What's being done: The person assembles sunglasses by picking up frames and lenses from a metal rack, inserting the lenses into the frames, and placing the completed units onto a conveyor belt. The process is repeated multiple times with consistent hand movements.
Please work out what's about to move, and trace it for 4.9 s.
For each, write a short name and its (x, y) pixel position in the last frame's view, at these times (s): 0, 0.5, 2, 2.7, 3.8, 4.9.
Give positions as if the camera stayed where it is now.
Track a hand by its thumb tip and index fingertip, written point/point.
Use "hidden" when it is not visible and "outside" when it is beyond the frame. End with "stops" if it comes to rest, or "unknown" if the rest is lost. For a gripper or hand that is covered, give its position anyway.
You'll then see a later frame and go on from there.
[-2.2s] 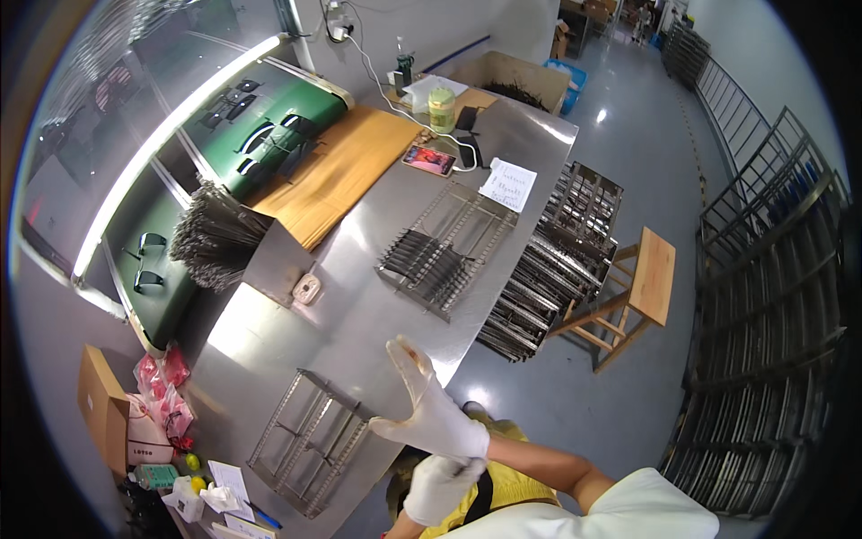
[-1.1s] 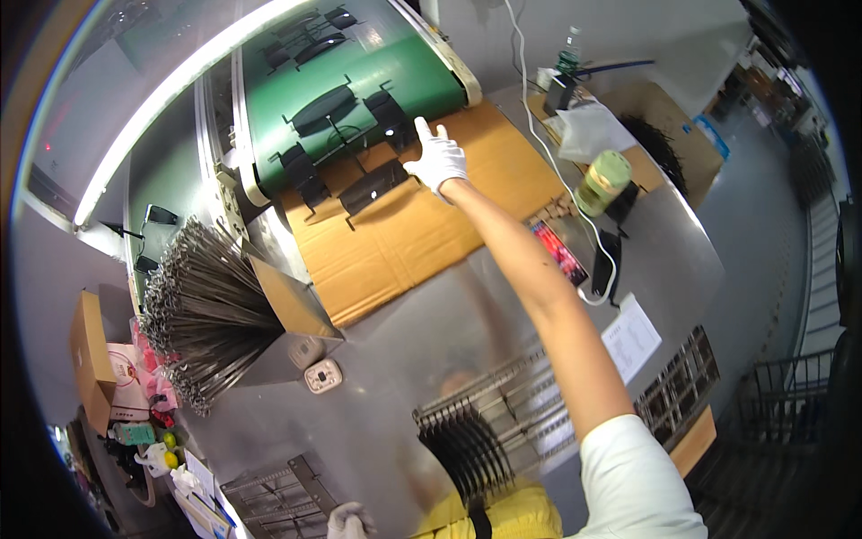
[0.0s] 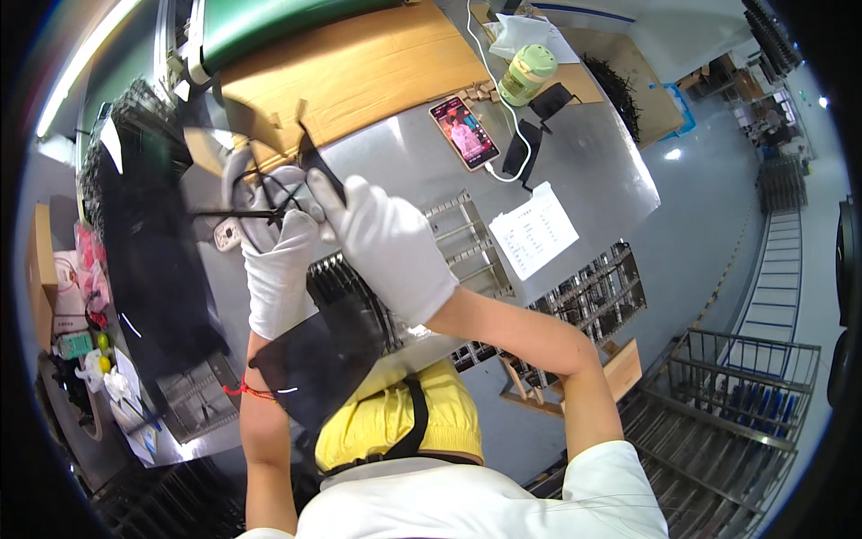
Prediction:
black cross-and-ring lens sprue: (273, 213) (183, 356) (298, 357) (253, 401) (135, 372) (212, 369)
dark curved sunglass lens: (321, 168) (385, 275) hidden hidden hidden hidden
dark curved sunglass lens: (242, 121) (160, 237) (309, 310) hidden hidden hidden
dark curved sunglass lens: (148, 256) (99, 379) (192, 308) (221, 299) (396, 263) hidden
dark curved sunglass lens: (321, 357) (242, 484) (241, 445) (160, 441) (229, 465) (402, 273)
left hand: (289, 191)/(251, 147) (153, 431)/(139, 310) (244, 325)/(312, 317) (202, 376)/(276, 358) (128, 380)/(132, 333) (198, 405)/(181, 377)
right hand: (353, 220)/(330, 165) (402, 300)/(406, 262) (368, 289)/(331, 269) (381, 308)/(391, 249) (394, 284)/(408, 253) (412, 289)/(420, 257)

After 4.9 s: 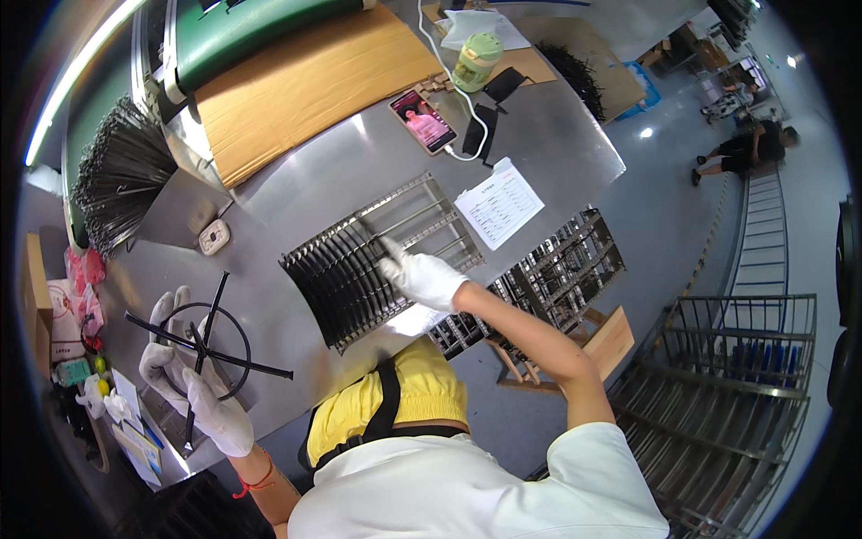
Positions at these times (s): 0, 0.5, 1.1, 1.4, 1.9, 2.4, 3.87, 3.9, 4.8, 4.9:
left hand: (186, 367)/(171, 346) (359, 335)/(276, 284) (348, 326)/(371, 314) (360, 324)/(356, 303) (372, 444)/(371, 429) (311, 499)/(311, 482) outside outside (177, 525)/(162, 498) (167, 510)/(157, 486)
right hand: (386, 265)/(392, 238) (463, 197)/(450, 215) (368, 181)/(342, 179) (282, 284)/(292, 182) (268, 394)/(251, 366) (292, 381)/(272, 354) (291, 354)/(278, 342) (290, 355)/(277, 343) (176, 191)/(162, 212) (165, 192)/(159, 205)

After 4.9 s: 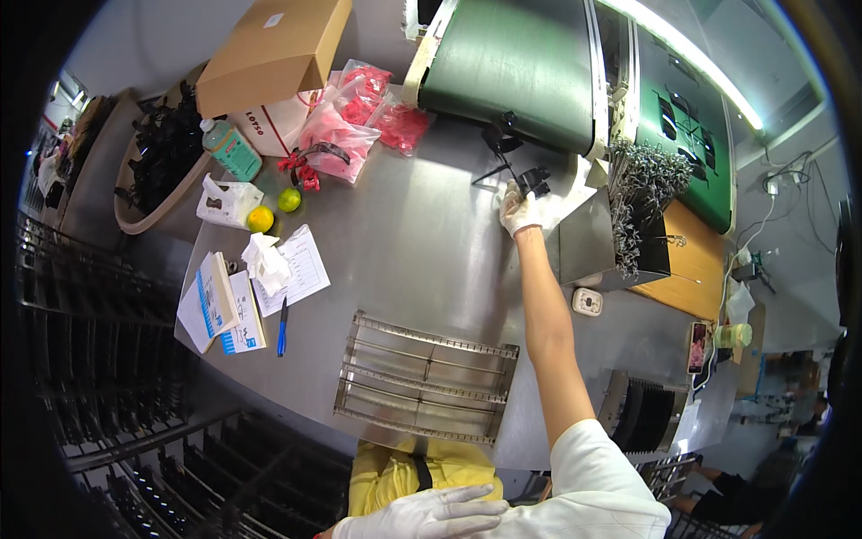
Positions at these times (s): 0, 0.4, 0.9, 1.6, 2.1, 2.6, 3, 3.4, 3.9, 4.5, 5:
pair of dark wraparound lenses on S-shaped sprue: (512, 162) (441, 246) (324, 370) (196, 458) (72, 146) hidden (147, 497) (113, 92) hidden hidden hidden
black cross-and-ring lens sprue: (687, 132) (687, 132) (687, 132) (687, 132) (687, 132) (687, 132) (687, 132) (687, 132) (687, 132) (687, 132) (683, 159)
dark curved sunglass lens: hidden hidden hidden hidden hidden hidden hidden hidden hidden (712, 207) (683, 194)
left hand: outside/(497, 523) (396, 329)/(385, 292) (363, 344)/(377, 339) (311, 313)/(352, 305) unknown
right hand: (531, 182)/(514, 181) (492, 265)/(471, 265) (430, 348)/(412, 342) (448, 408)/(441, 379) unknown

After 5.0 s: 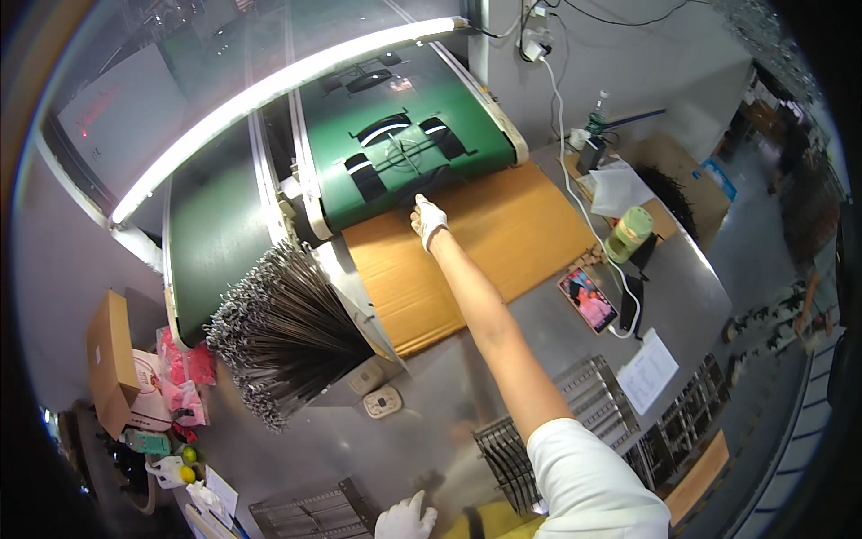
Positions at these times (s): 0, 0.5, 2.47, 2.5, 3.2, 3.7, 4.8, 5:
black cross-and-ring lens sprue: (404, 155) (433, 163) (497, 516) (497, 517) (575, 486) (524, 528) outside outside
dark curved sunglass lens: (431, 186) (486, 210) (585, 428) (584, 428) hidden hidden hidden hidden
dark curved sunglass lens: (443, 137) hidden (397, 377) (397, 377) (473, 333) (521, 385) hidden hidden
dark curved sunglass lens: (382, 128) hidden (253, 431) (253, 431) (334, 359) (342, 406) (532, 343) (530, 378)
dark curved sunglass lens: (364, 177) hidden outside outside (365, 517) outside (331, 528) outside
left hand: (436, 510)/(423, 492) (436, 506)/(432, 490) (459, 532)/(476, 478) (461, 531)/(478, 478) (524, 479)/(561, 446) (469, 525)/(520, 478) outside/(539, 520) outside/(487, 504)
right hand: (416, 193)/(414, 200) (482, 211)/(476, 213) (575, 426)/(569, 410) (574, 426)/(567, 412) (575, 434)/(583, 383) (579, 430)/(575, 416) (605, 402)/(602, 366) (586, 432)/(585, 424)

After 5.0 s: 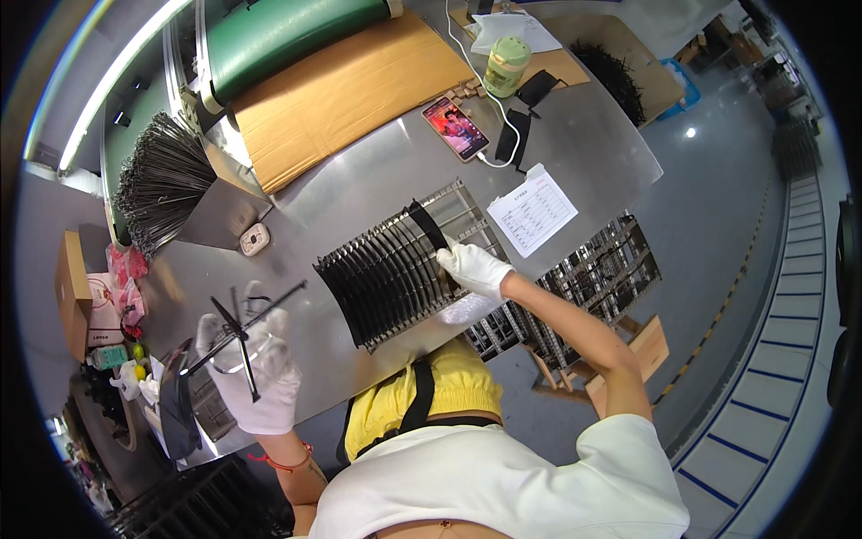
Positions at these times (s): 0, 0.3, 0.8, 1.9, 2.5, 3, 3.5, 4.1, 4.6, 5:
black cross-and-ring lens sprue: (242, 334) (183, 333) (377, 293) (312, 280) hidden hidden hidden hidden hidden hidden
black cross-and-ring lens sprue: hidden hidden hidden outside outside outside outside outside (309, 64) (362, 137)
dark curved sunglass lens: (178, 404) (206, 437) (385, 260) hidden hidden hidden hidden hidden hidden hidden
left hand: (205, 325)/(250, 289) (160, 335)/(181, 279) (388, 315)/(366, 272) (309, 293)/(287, 303) (447, 353)/(476, 351) (331, 310)/(312, 295) (342, 303)/(336, 293) (354, 282)/(349, 272) (301, 184)/(289, 162) (314, 236)/(311, 197)
right hand: (445, 264)/(448, 257) (440, 263)/(448, 255) (408, 284)/(385, 242) (424, 259)/(411, 226) (558, 54)/(528, 62) (383, 52)/(365, 64) (291, 32)/(295, 17) (291, 12)/(288, 1) (345, 53)/(355, 37) (380, 225)/(362, 188)

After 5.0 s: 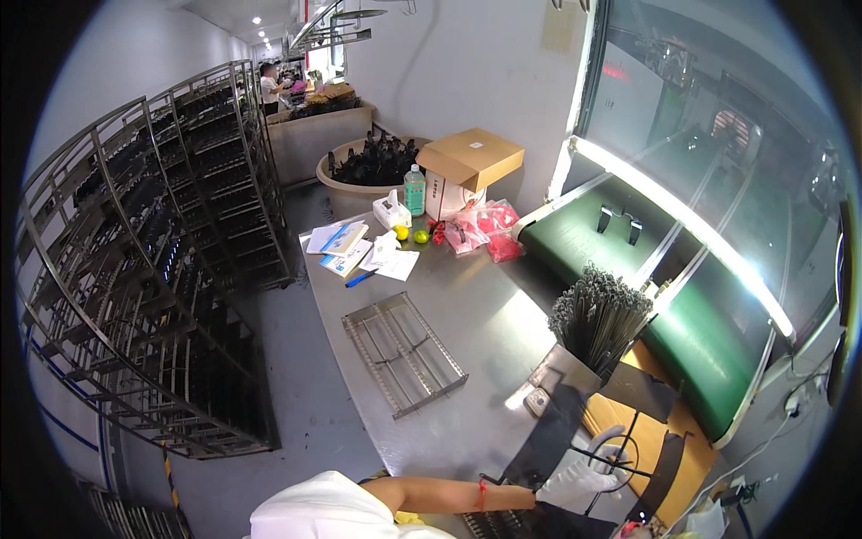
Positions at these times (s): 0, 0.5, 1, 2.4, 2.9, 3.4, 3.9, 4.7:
black cross-and-ring lens sprue: (613, 461) (574, 499) (500, 411) (454, 437) (435, 380) (467, 341) (481, 439) hidden
dark curved sunglass lens: (660, 478) (631, 519) outside hidden hidden hidden hidden hidden
dark curved sunglass lens: (638, 391) (645, 435) (633, 458) hidden hidden hidden hidden hidden
dark curved sunglass lens: (545, 438) (562, 476) (589, 416) (596, 484) outside hidden hidden hidden
dark curved sunglass lens: (566, 523) outside (516, 501) (536, 460) (550, 491) (520, 528) outside hidden
left hand: (579, 492)/(600, 476) (583, 532)/(609, 512) (591, 454)/(614, 444) (567, 496)/(562, 504) (569, 492)/(586, 515) (579, 456)/(588, 423) (575, 535)/(601, 523) outside
right hand: outside/(632, 537) (591, 536)/(637, 522) outside outside outside outside outside outside

